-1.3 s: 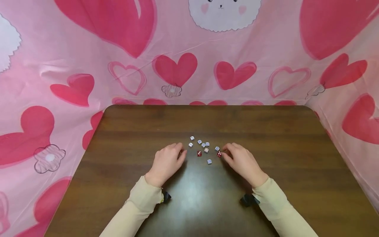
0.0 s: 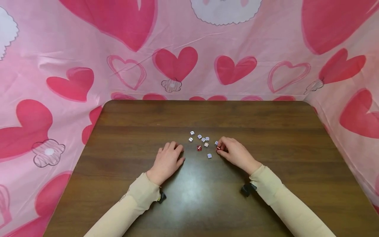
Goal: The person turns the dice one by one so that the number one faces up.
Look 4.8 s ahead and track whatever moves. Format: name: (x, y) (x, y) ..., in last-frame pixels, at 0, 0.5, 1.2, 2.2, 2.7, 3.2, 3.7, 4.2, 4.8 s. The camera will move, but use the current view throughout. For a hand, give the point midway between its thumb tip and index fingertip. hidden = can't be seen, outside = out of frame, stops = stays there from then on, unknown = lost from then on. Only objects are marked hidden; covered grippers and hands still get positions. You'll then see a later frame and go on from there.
white die: (210, 156) (210, 156) (209, 147) (207, 142) stops
left hand: (183, 157) (191, 160) (205, 148) (197, 154) (194, 155) (188, 155) stops

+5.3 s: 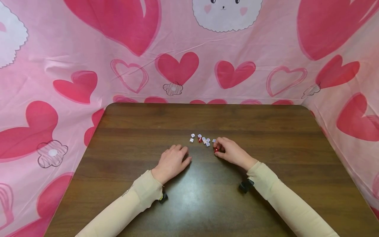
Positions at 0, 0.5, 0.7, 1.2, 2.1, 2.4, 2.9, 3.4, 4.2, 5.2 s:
red die: (216, 150) (217, 153) (216, 156) (213, 161) stops
white die: (192, 140) (192, 140) (192, 140) (192, 140) (192, 141) (191, 142) (192, 143) (192, 143) (191, 144) (198, 157)
left hand: (188, 159) (188, 156) (187, 152) (191, 141) (192, 142) (192, 143) (193, 144) (192, 145) (193, 147) (197, 160)
right hand: (215, 152) (216, 156) (215, 159) (212, 165) stops

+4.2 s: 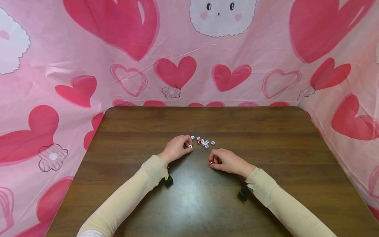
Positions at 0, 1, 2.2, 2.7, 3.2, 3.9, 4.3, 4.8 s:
white die: (190, 146) (196, 158) (201, 163) stops
left hand: (192, 149) (195, 161) (200, 166) stops
right hand: (211, 166) (209, 165) (204, 162) (209, 153) (206, 166) (205, 165) (213, 146) (213, 144)

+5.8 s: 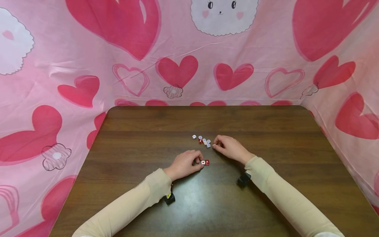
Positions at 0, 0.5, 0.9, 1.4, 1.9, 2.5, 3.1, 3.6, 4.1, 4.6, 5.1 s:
white die: (214, 145) (214, 147) (215, 150) (212, 160) stops
right hand: (214, 147) (214, 149) (216, 153) (212, 164) (211, 164) (211, 164) (210, 160) (209, 163) (211, 165) stops

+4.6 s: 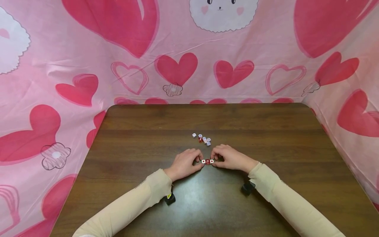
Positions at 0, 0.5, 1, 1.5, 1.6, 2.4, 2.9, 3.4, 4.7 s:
white die: (194, 135) (194, 135) (194, 135) (194, 135) (195, 135) (195, 137) (194, 141) (197, 154) (200, 161)
left hand: (203, 164) (203, 164) (198, 151) (193, 136) (194, 135) (195, 139) (195, 144) (197, 157) (201, 165)

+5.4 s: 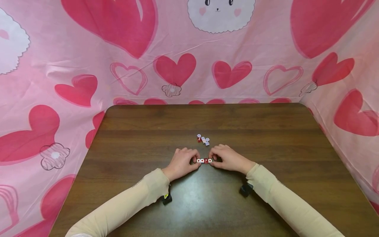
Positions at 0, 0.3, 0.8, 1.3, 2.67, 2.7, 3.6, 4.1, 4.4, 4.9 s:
right hand: (210, 163) (210, 164) (211, 164) (210, 163) (210, 160) (210, 159) (206, 139) (209, 142) stops

